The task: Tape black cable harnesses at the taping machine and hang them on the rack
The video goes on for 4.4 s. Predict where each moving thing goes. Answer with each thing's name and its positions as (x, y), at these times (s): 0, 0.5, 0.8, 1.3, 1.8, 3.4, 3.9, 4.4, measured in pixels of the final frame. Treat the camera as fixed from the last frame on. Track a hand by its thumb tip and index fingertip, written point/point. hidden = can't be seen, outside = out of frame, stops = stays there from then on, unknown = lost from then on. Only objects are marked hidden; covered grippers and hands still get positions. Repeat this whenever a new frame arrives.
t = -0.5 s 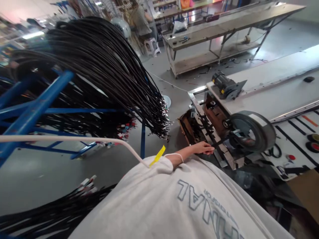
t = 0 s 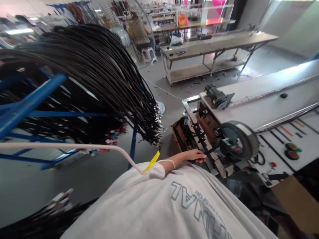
black cable harness: (211, 152) (208, 151) (209, 156) (199, 163) (195, 155) (206, 163) (217, 171) (199, 169)
left hand: (208, 157)/(204, 163) (209, 152)/(207, 158) (210, 160)/(208, 162) (201, 162)/(202, 170) (195, 156)/(193, 165) (206, 157)/(209, 166) (221, 176)/(218, 181) (205, 163)/(207, 165)

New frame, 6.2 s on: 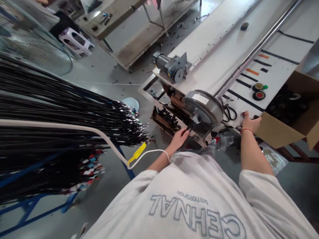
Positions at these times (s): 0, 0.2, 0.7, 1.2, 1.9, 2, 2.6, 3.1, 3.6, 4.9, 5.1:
black cable harness: (189, 129) (191, 127) (181, 137) (186, 133) (194, 122) (192, 121) (187, 132) (189, 129) (188, 127) (190, 132) (190, 130)
left hand: (190, 131)/(188, 136) (192, 128)/(190, 134) (179, 134)/(183, 143) (184, 137)/(185, 140) (192, 125)/(191, 130) (192, 123)/(190, 129) (191, 121)/(193, 128) (192, 122)/(193, 129) (188, 127)/(188, 134) (191, 123)/(192, 129) (191, 123)/(191, 127)

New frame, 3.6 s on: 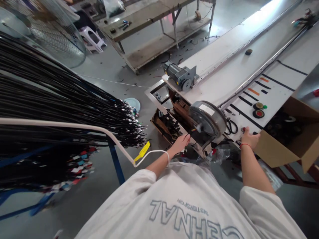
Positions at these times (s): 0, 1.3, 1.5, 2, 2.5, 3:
black cable harness: (190, 135) (192, 140) (192, 139) (195, 130) (198, 127) (200, 130)
left hand: (191, 135)/(190, 142) (194, 131)/(194, 137) (194, 132)/(193, 135) (192, 126)/(196, 130) (200, 135)/(195, 123) (200, 127)/(195, 126)
right hand: (246, 128)/(255, 133) (247, 127)/(256, 133) (246, 127)/(255, 133) (210, 96)/(208, 102) (223, 119)/(222, 128) (229, 133)/(234, 129)

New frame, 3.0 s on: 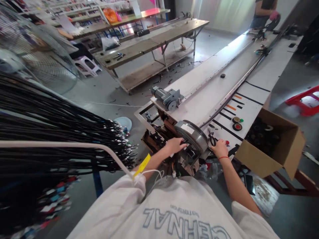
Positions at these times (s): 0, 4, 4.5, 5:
black cable harness: (186, 147) (173, 142) (134, 169) outside
left hand: (185, 144)/(181, 144) (166, 144)/(168, 151) (147, 158)/(149, 169) outside

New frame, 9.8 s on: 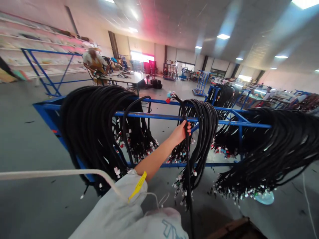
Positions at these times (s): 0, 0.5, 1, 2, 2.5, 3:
black cable harness: (187, 136) (183, 130) outside outside outside outside
left hand: (187, 116)/(190, 121) (180, 114)/(184, 118) outside outside outside outside

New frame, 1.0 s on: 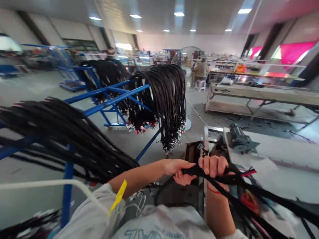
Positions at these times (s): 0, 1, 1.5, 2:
black cable harness: (198, 171) (221, 171) (193, 172) (223, 177)
left hand: (197, 165)/(186, 178) (217, 178)/(212, 175) (186, 161)/(180, 161) (220, 172)/(218, 175)

